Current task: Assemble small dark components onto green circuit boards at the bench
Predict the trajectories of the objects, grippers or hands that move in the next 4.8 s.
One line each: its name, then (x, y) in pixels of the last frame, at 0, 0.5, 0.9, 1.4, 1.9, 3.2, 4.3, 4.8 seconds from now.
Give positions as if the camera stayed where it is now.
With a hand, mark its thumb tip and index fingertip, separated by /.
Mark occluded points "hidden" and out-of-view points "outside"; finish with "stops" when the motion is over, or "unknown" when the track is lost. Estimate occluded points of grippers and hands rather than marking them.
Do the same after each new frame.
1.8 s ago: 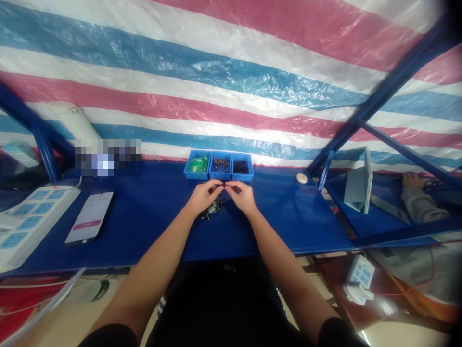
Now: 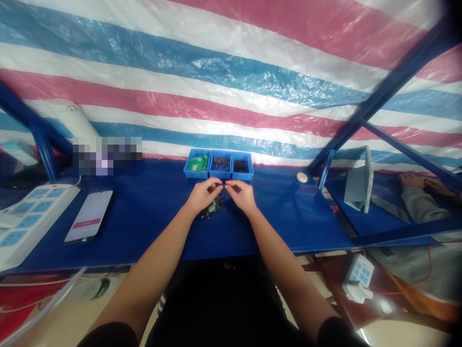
right hand: (228, 187)/(226, 183) (227, 187)/(226, 184) (227, 187)/(226, 184) (228, 187)/(226, 183) (227, 187)/(226, 183) (247, 171)/(247, 166) (227, 188)/(224, 186) (228, 186)/(227, 183)

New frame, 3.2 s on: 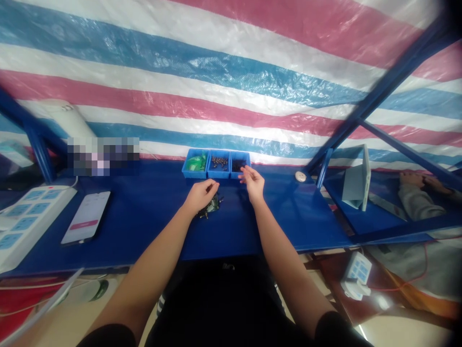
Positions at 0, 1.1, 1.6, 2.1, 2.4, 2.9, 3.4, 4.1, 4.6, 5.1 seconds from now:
right hand: (246, 171)/(245, 165) (225, 188)/(222, 186) stops

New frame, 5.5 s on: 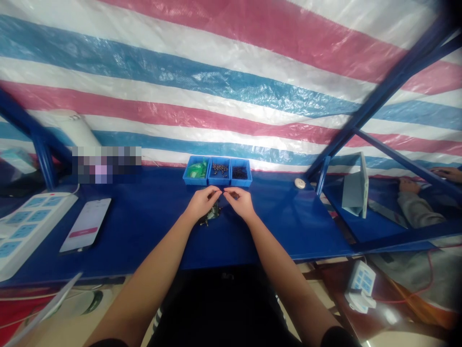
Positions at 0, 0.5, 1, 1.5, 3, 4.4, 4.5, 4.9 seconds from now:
right hand: (226, 194)/(225, 190) (226, 193)/(224, 190) (226, 194)/(224, 190) (226, 194)/(224, 190) (222, 203)/(220, 201) (224, 194)/(223, 190) stops

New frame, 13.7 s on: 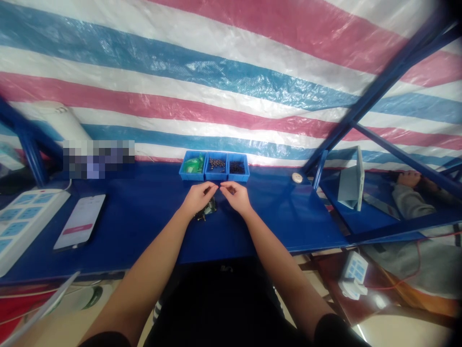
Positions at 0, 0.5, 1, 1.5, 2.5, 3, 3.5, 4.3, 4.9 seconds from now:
right hand: (222, 188)/(221, 185) (222, 189)/(220, 186) (222, 189)/(221, 185) (222, 189)/(220, 184) (222, 188)/(221, 185) (224, 181)/(224, 179) (242, 170)/(244, 163) (219, 200)/(218, 201) (225, 186)/(221, 182)

